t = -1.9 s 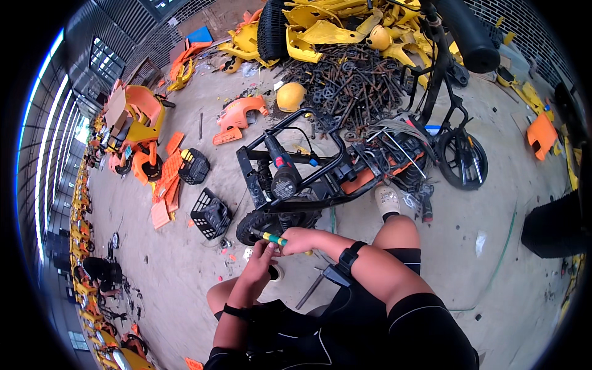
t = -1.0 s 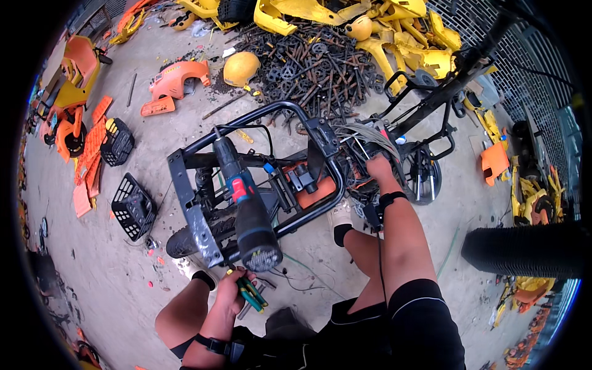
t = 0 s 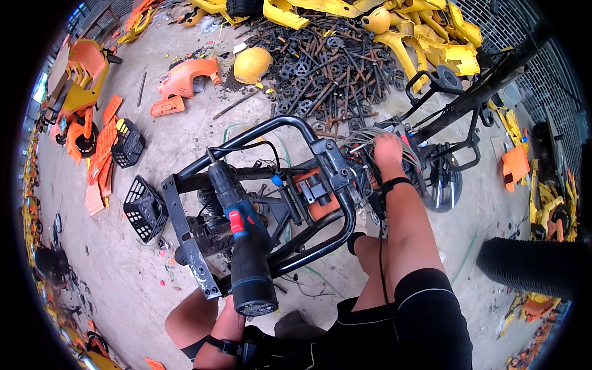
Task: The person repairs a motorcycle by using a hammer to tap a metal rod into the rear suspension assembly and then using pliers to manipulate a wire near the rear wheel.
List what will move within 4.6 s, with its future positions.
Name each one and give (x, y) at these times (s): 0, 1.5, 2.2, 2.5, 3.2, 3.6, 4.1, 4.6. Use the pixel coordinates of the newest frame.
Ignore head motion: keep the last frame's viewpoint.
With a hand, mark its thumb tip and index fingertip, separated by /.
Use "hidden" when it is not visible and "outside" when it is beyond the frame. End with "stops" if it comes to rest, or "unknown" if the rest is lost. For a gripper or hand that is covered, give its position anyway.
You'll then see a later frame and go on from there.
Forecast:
green and yellow pliers: hidden (248, 323) (259, 318) (251, 315) (270, 318) (259, 323) (273, 313) (271, 312)
thin gray wire: hidden (341, 322) hidden hidden (247, 296) (220, 296) (232, 299) (233, 311)
left hand: (247, 270)/(256, 265) (243, 301)/(246, 304) (255, 301)/(266, 298) (247, 295)/(253, 293) (256, 305)/(265, 298) (224, 300)/(237, 298) (235, 312)/(235, 296) (230, 319)/(238, 310)
right hand: (380, 143)/(380, 140) (361, 306)/(356, 306) (289, 333)/(291, 328) (295, 337)/(299, 328) (279, 335)/(283, 321) (273, 337)/(263, 323) (279, 335)/(275, 305) (280, 336)/(271, 306)

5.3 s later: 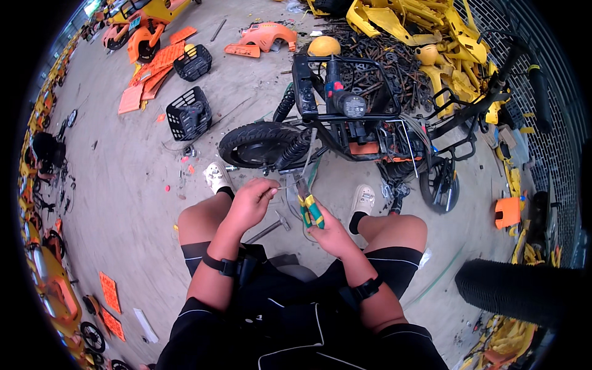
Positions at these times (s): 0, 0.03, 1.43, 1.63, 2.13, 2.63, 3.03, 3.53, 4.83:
green and yellow pliers: (307, 203) (308, 203) (309, 202) (309, 203) (299, 204) (290, 208) (280, 209) (275, 197) (298, 172)
thin gray wire: (281, 189) (281, 190) (294, 185) (294, 185) (299, 174) hidden hidden hidden (288, 154)
left hand: (274, 191)/(276, 187) (274, 190)/(275, 187) (277, 194)/(284, 185) (281, 191)/(286, 185) (282, 181)/(292, 159) (271, 180)/(286, 184) (260, 185)/(268, 199) (257, 177)/(266, 187) (286, 159)/(288, 154)
right hand: (313, 229)/(311, 196) (313, 230)/(312, 197) (311, 228)/(313, 197) (310, 229)/(313, 200) (299, 237)/(296, 201) (290, 224)/(283, 204) (278, 223)/(276, 213) (273, 208)/(267, 200) (296, 186)/(292, 178)

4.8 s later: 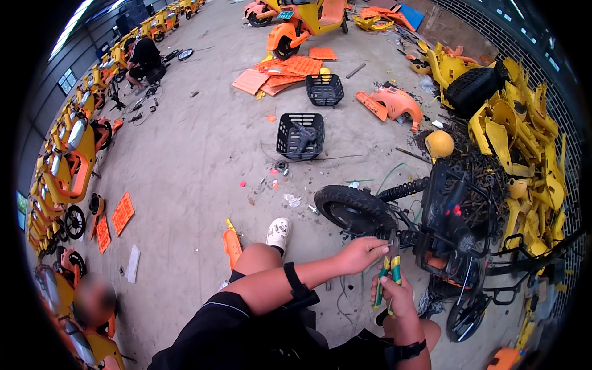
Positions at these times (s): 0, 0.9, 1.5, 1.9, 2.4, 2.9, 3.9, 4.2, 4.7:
green and yellow pliers: (390, 267) (378, 254) (386, 255) (386, 255) (377, 252) (373, 252) (376, 252) (367, 258) (360, 272)
thin gray wire: (389, 246) (372, 233) (363, 234) (358, 223) (359, 222) (362, 224) (363, 222) (355, 238) (350, 255)
left hand: (387, 251)/(388, 245) (366, 238)/(366, 233) (362, 235)/(359, 232) (367, 225)/(368, 228) (369, 226)/(367, 229) (371, 231)/(366, 235) (369, 227)/(365, 232) (360, 245)/(353, 243) (351, 257)/(349, 255)
right hand: (384, 278)/(382, 268) (371, 265)/(367, 258) (390, 271)/(371, 259) (384, 270)/(374, 258) (375, 268)/(368, 255) (369, 273)/(365, 255) (368, 266)/(369, 255) (360, 272)/(362, 265) (352, 282)/(353, 281)

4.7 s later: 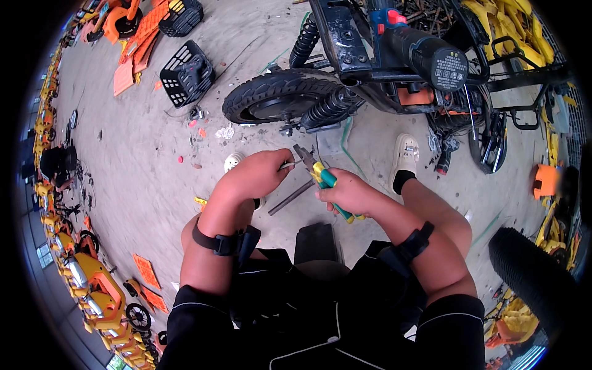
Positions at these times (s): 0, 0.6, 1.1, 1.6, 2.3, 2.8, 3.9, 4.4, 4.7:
green and yellow pliers: (320, 173) (322, 180) (367, 184) (343, 171) (337, 171) (367, 190) (329, 165) (335, 164) (329, 166)
thin gray wire: (290, 164) (303, 172) (296, 173) (305, 171) (306, 157) (300, 134) (286, 139) (294, 137) (289, 136)
left hand: (291, 168)/(290, 164) (298, 178)/(295, 176) (286, 176)/(286, 175) (300, 174)/(296, 172) (303, 161)/(300, 159) (293, 136)/(302, 144) (311, 149)/(303, 152) (323, 150)/(318, 151) (314, 148)/(310, 150)
right hand: (317, 195)/(320, 187) (333, 197)/(338, 188) (361, 193)/(363, 191) (337, 185)/(335, 175) (337, 185)/(333, 174) (385, 225)/(341, 185) (339, 189)/(340, 148) (327, 186)/(330, 164) (319, 183)/(315, 170)

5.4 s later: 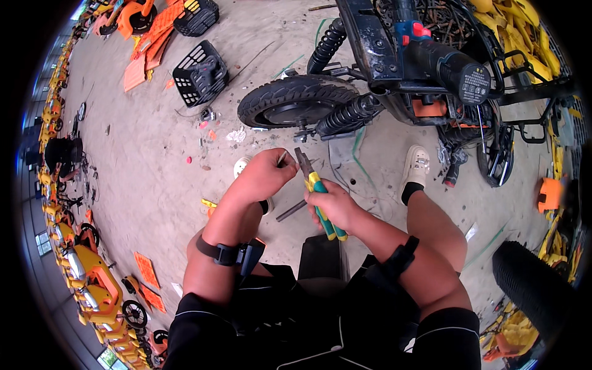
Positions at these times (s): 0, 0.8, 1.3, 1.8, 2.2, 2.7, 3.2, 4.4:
green and yellow pliers: (314, 185) (316, 175) (322, 178) (300, 115) (306, 107) (330, 134) (342, 161) (338, 151)
thin gray wire: (282, 158) (282, 179) (275, 165) (285, 158) (287, 153) (269, 115) (308, 144) (272, 115)
left hand: (296, 169)/(290, 171) (274, 185)/(267, 185) (269, 171)/(263, 171) (283, 162)/(277, 161) (285, 156)/(279, 155) (284, 105)/(285, 110) (316, 115)/(331, 132) (273, 121)/(278, 108)
right hand: (308, 198)/(307, 199) (313, 187)/(318, 186) (330, 191)/(332, 185) (298, 127)/(294, 121) (301, 121)/(294, 113) (340, 157)/(325, 140) (348, 183)/(323, 166) (358, 190)/(308, 147)

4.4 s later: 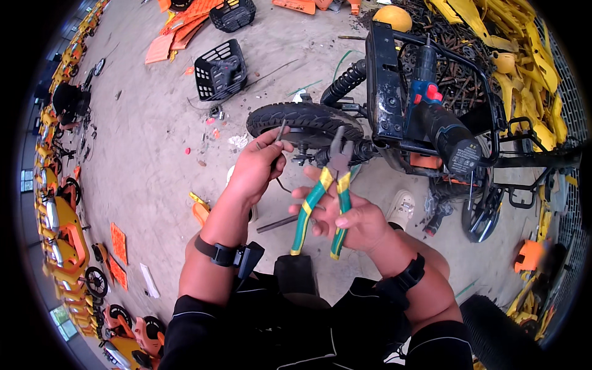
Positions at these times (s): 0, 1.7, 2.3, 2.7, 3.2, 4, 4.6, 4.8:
green and yellow pliers: (332, 185) (321, 180) (323, 179) (320, 185) (314, 185) (318, 174) (314, 179) (311, 184)
thin gray wire: (280, 135) (294, 162) (298, 161) (295, 169) (293, 168) (290, 158) (294, 162) hidden
left hand: (280, 141)/(287, 130) (303, 164)/(301, 164) (305, 163)/(302, 165) (303, 171)/(298, 172) (298, 170)/(293, 173) (300, 160)/(297, 162) (303, 166)/(293, 156) (298, 167)/(293, 164)
right hand: (341, 223)/(306, 174) (320, 211)/(315, 186) (315, 205)/(323, 190) (318, 211)/(314, 197) (309, 207)/(312, 203) (318, 192)/(329, 184) (323, 200)/(330, 184) (320, 203)/(327, 188)

